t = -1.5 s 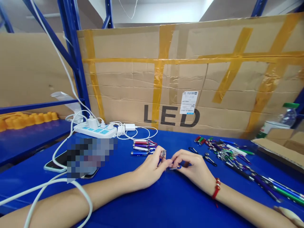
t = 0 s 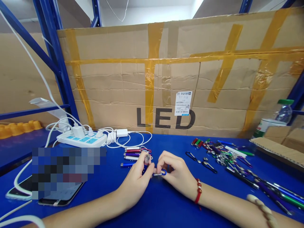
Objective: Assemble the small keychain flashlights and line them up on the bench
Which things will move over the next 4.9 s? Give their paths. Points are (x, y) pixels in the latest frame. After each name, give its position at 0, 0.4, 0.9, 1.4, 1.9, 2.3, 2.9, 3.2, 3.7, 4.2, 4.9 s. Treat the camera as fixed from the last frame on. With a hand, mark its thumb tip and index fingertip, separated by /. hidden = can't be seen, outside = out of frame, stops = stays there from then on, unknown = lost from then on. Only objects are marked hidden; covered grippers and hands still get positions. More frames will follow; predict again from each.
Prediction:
blue keychain flashlight: (146, 163) (143, 161) (140, 161) (142, 162) (145, 163) (145, 164) (145, 163) (147, 163) (143, 162) (146, 166) (144, 162)
blue carabiner clip: (161, 173) (158, 173) (156, 170) (156, 172) (157, 175) (158, 176) (159, 169) (161, 158) (155, 166) (156, 178) (156, 166)
left hand: (154, 161)/(151, 167) (151, 157)/(149, 162) (148, 157)/(146, 161) (150, 156)/(147, 163) (152, 159)/(150, 166) (154, 159)/(150, 166) (155, 160)/(149, 167) (155, 160)/(152, 168) (152, 157)/(148, 164) (155, 163)/(149, 171) (157, 158)/(149, 165)
right hand: (153, 169)/(159, 174) (154, 177)/(153, 171) (154, 174)/(148, 163) (155, 174)/(148, 165) (153, 177)/(154, 180) (154, 177)/(154, 180) (156, 169)/(154, 175) (161, 158)/(158, 168) (154, 170)/(147, 164) (152, 181)/(156, 187) (154, 168)/(147, 163)

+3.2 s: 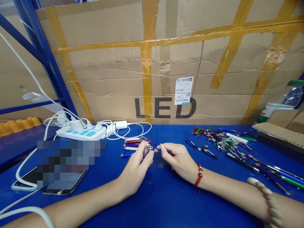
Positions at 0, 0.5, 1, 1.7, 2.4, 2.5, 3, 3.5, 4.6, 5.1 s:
blue carabiner clip: (161, 147) (154, 156) (155, 166) (155, 156) (155, 157) (154, 158) (156, 165) (157, 162) (160, 145) (156, 151)
left hand: (154, 149)/(151, 157) (151, 147)/(147, 154) (154, 152)/(148, 160) (156, 147)/(148, 154) (152, 148)/(146, 154) (151, 147)/(145, 153) (152, 150)/(149, 157) (154, 151)/(150, 159) (157, 154)/(158, 159) (153, 148)/(148, 154)
right hand: (160, 147)/(158, 157) (154, 159)/(146, 154) (151, 170)/(155, 175) (154, 157)/(146, 153) (153, 160)/(150, 161) (152, 161)/(151, 162) (151, 167)/(154, 172) (152, 163)/(154, 171) (160, 148)/(157, 152) (156, 156)/(153, 155)

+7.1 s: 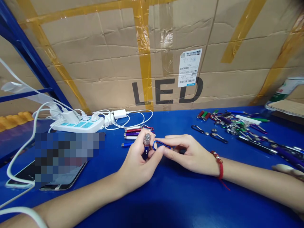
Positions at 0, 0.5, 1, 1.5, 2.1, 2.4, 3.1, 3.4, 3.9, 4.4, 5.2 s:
left hand: (163, 145)/(153, 149) (163, 149)/(153, 150) (163, 150)/(154, 150) (161, 145)/(153, 149) (163, 149)/(154, 153) (162, 151)/(155, 153) (162, 150)/(155, 152) (163, 151)/(155, 152) (162, 152)/(155, 152) (165, 154)/(156, 152) (166, 155)/(155, 152)
right hand: (161, 150)/(151, 145) (161, 150)/(151, 145) (162, 151)/(150, 145) (162, 151)/(150, 144) (165, 152)/(153, 141) (165, 152)/(153, 141) (164, 154)/(151, 145) stops

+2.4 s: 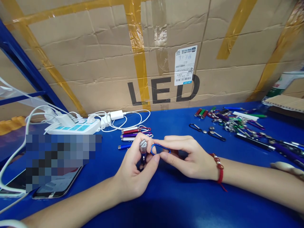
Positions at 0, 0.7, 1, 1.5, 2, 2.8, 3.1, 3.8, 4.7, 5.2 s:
blue keychain flashlight: (143, 153) (143, 153) (143, 153) (143, 153) (143, 153) (143, 153) (143, 151) (143, 151) (143, 151) (152, 165)
blue carabiner clip: (160, 149) (159, 149) (159, 150) (158, 150) (158, 151) (158, 153) (161, 151) (158, 152) (157, 152) (165, 162)
left hand: (158, 152)/(150, 156) (158, 152)/(151, 155) (159, 153)/(151, 155) (158, 154)/(150, 155) (161, 156)/(151, 154) (162, 156)/(151, 154) (155, 147)/(149, 154) (160, 157)/(152, 154) (160, 159)/(151, 155) (165, 170)/(158, 168)
right hand: (161, 154)/(148, 143) (160, 156)/(147, 147) (159, 155)/(147, 148) (159, 156)/(147, 149) (159, 156)/(147, 149) (159, 158)/(147, 151) (159, 157)/(147, 150) (159, 157)/(147, 151) (159, 157)/(147, 152) (164, 170)/(155, 169)

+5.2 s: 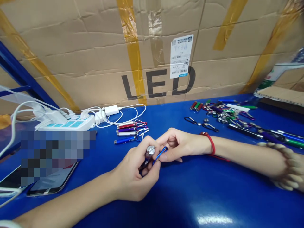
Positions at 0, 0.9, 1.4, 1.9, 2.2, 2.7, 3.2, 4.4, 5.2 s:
blue keychain flashlight: (147, 158) (148, 159) (142, 142) (138, 140) (143, 142) (145, 149) (139, 134) (137, 137) (137, 139)
blue carabiner clip: (161, 154) (165, 152) (157, 141) (154, 144) (155, 151) (159, 154) (159, 127) (152, 136) hidden
left hand: (160, 162)/(153, 160) (162, 157)/(154, 160) (155, 139)/(149, 144) (150, 135)/(143, 142) (152, 138)/(147, 147) (155, 145)/(151, 153) (143, 132)/(146, 138) (147, 133)/(142, 140) (145, 136)/(146, 138)
right hand: (159, 162)/(151, 162) (165, 170)/(147, 159) (153, 155)/(142, 139) (152, 150)/(148, 146) (153, 154)/(158, 158) (156, 152)/(159, 158) (160, 130)/(163, 138) (156, 140)/(145, 137) (146, 149)/(147, 150)

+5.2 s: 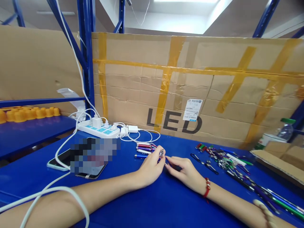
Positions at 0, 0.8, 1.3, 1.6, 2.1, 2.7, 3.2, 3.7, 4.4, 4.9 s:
blue keychain flashlight: (161, 156) (165, 156) (168, 159) (167, 157) (162, 156) (147, 164) (145, 161) (151, 160) stops
blue carabiner clip: hidden (175, 151) (173, 154) (173, 153) (172, 154) (164, 166) hidden hidden hidden hidden
left hand: (165, 156)/(166, 158) (170, 157)/(168, 162) (172, 161)/(169, 168) (172, 159)/(170, 166) (169, 156)/(169, 157) (158, 165)/(165, 166) (165, 159)/(167, 163) (176, 170)/(166, 182) (171, 182)/(165, 182) (174, 182)/(166, 185)
right hand: (166, 165)/(163, 168) (178, 155)/(171, 153) (177, 158)/(169, 150) (176, 157)/(168, 151) (177, 158)/(169, 148) (172, 169)/(163, 155) (173, 191)/(176, 186) (174, 179)/(180, 177) (173, 182)/(178, 179) (176, 184)/(187, 182)

